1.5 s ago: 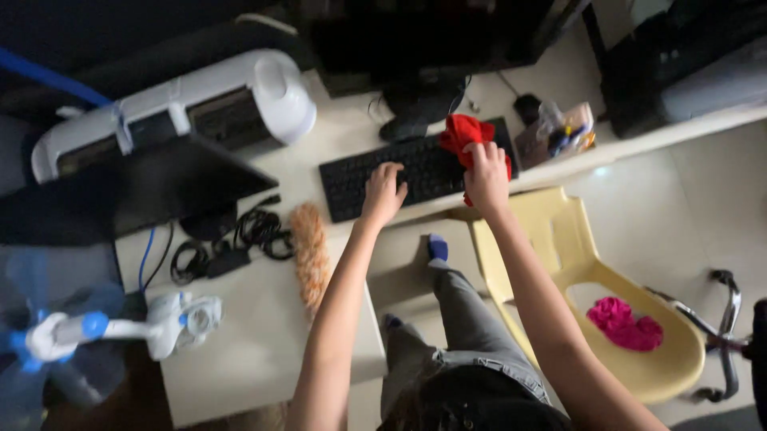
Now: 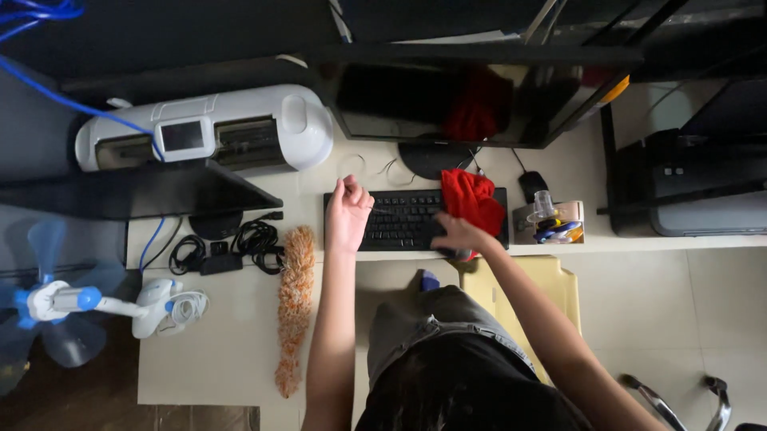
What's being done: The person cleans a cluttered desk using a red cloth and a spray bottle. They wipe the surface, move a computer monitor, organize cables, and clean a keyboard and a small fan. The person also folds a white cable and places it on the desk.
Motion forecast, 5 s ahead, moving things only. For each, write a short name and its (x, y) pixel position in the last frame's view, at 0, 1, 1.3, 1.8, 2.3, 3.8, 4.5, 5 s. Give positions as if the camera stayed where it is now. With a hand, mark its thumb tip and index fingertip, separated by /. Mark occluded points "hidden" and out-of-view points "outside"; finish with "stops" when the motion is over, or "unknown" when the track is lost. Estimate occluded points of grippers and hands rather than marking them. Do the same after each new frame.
black wired mouse: (400, 203) (400, 203) (400, 203) (396, 233) (393, 260) (319, 289) (339, 291) (353, 290)
left hand: (339, 182)/(353, 183) (373, 215)/(365, 203) (395, 216)/(395, 205) (366, 204)/(371, 227) (325, 197)/(333, 198) (309, 210)/(332, 213) (244, 215)/(284, 235) (370, 231)/(362, 260)
right hand: (432, 243)/(436, 212) (448, 172)/(459, 165) (441, 173)/(438, 168) (382, 202)/(377, 195) (351, 173)/(347, 170) (347, 287)/(362, 283) (360, 229)/(376, 240) (377, 219)/(389, 216)

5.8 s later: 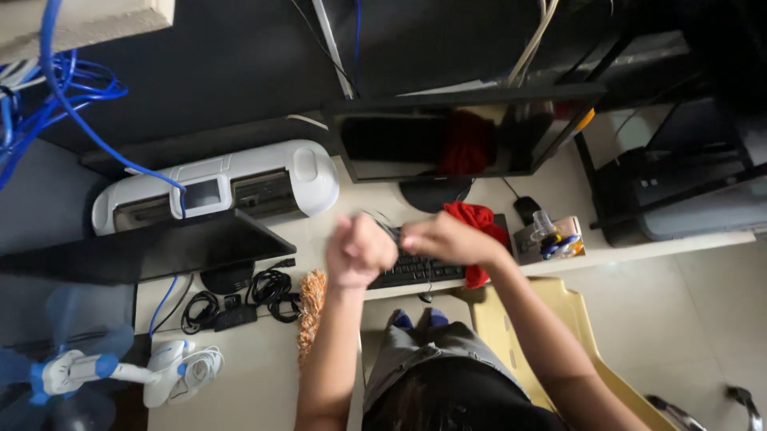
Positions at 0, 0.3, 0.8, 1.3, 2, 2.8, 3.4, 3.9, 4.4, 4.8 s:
black wired mouse: (425, 296) (432, 293) (428, 302) (406, 314) (299, 361) outside outside outside (212, 421) (218, 416)
left hand: (336, 216)/(349, 251) (345, 214)/(373, 214) (344, 239)/(371, 257) (356, 268)/(374, 274) (179, 411)/(217, 380) outside outside (238, 413)/(242, 414) (225, 424)/outside (228, 420)/outside
right hand: (408, 240)/(415, 245) (427, 283)/(430, 283) (396, 272)/(399, 281) (411, 282)/(418, 290) (325, 368)/(332, 359) outside outside outside (233, 418)/(239, 423) (244, 421)/(250, 428)

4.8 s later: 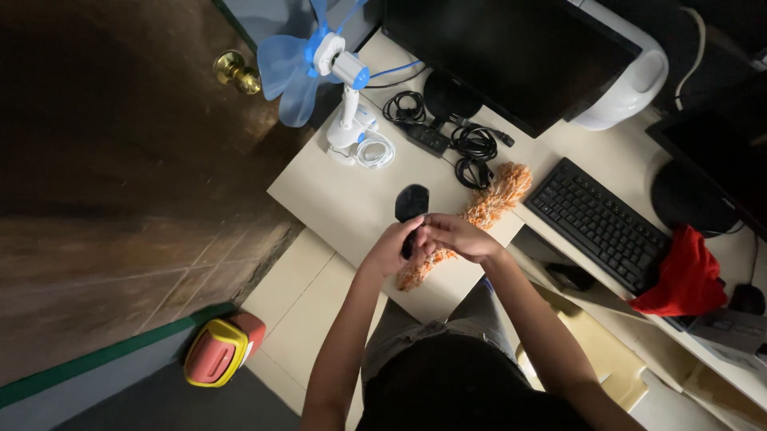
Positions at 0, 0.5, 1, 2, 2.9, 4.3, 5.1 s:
red cloth: (684, 278) (684, 278) (684, 278) (684, 278) (684, 278) (614, 194) (663, 232)
black wired mouse: (411, 205) (411, 203) (408, 194) (423, 164) (429, 168) stops
left hand: (419, 215)/(418, 240) (430, 217)/(426, 243) (420, 195)/(417, 215) (416, 165)/(419, 146) (411, 172)/(407, 150) (554, 227)/(553, 237) (543, 190)/(527, 176)
right hand: (427, 228)/(420, 236) (424, 227)/(420, 232) (420, 208)/(428, 199) (421, 160)/(432, 157) (421, 181)/(430, 156) (610, 227)/(609, 203) (651, 256)/(667, 240)

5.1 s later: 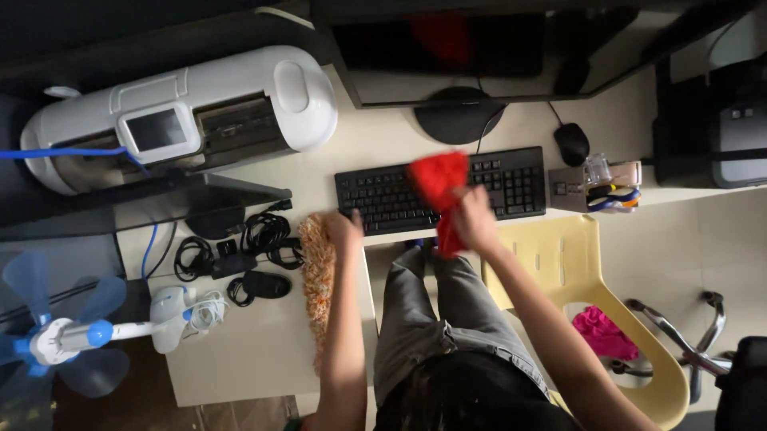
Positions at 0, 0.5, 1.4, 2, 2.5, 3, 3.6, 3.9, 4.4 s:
red cloth: (442, 192) (395, 234) (410, 137) (522, 225) (535, 254) (590, 223) (553, 283) (433, 365) outside
desk organizer with pens: (596, 187) (596, 187) (596, 187) (596, 187) (596, 187) (602, 183) (552, 234) (413, 299) (221, 398)
left hand: (356, 208)/(336, 208) (338, 183)/(343, 180) (317, 207)/(323, 206) (326, 201)/(331, 197) (344, 197)/(347, 198) (351, 194)/(345, 193) (513, 267)/(489, 221) (424, 323)/(391, 299) (256, 399)/(214, 403)
right hand: (456, 211)/(454, 190) (379, 209)/(374, 201) (439, 182)/(444, 163) (523, 218)/(530, 212) (552, 234)/(541, 248) (586, 198)/(656, 195) (538, 257)/(603, 222) (420, 333)/(441, 283) (241, 412)/(216, 368)

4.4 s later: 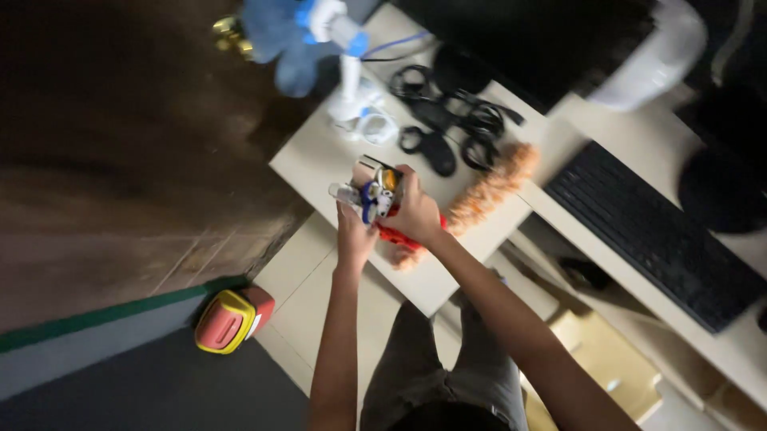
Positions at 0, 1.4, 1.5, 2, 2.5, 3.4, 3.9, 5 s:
red cloth: (405, 233) (513, 239) (555, 258) (751, 383) outside outside outside outside
desk organizer with pens: (368, 192) (314, 147) stops
black wired mouse: outside outside outside outside outside outside (763, 286) (763, 286)
left hand: (375, 224)/(351, 190) (513, 220)/(507, 194) (562, 234)/(562, 209) (743, 334)/outside outside outside outside outside
right hand: (375, 217)/(403, 166) (547, 221)/(529, 211) (572, 249)/(563, 237) (748, 395)/outside outside outside outside outside

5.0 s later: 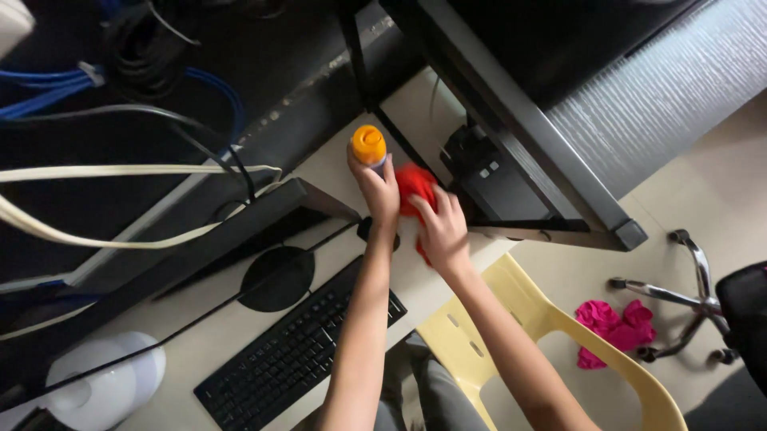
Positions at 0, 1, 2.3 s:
red cloth: (416, 195) (448, 224) outside
left hand: (388, 154)/(350, 143) (426, 257)/(401, 232) outside
right hand: (426, 224)/(414, 197) (435, 239)/(435, 222) outside/(633, 419)

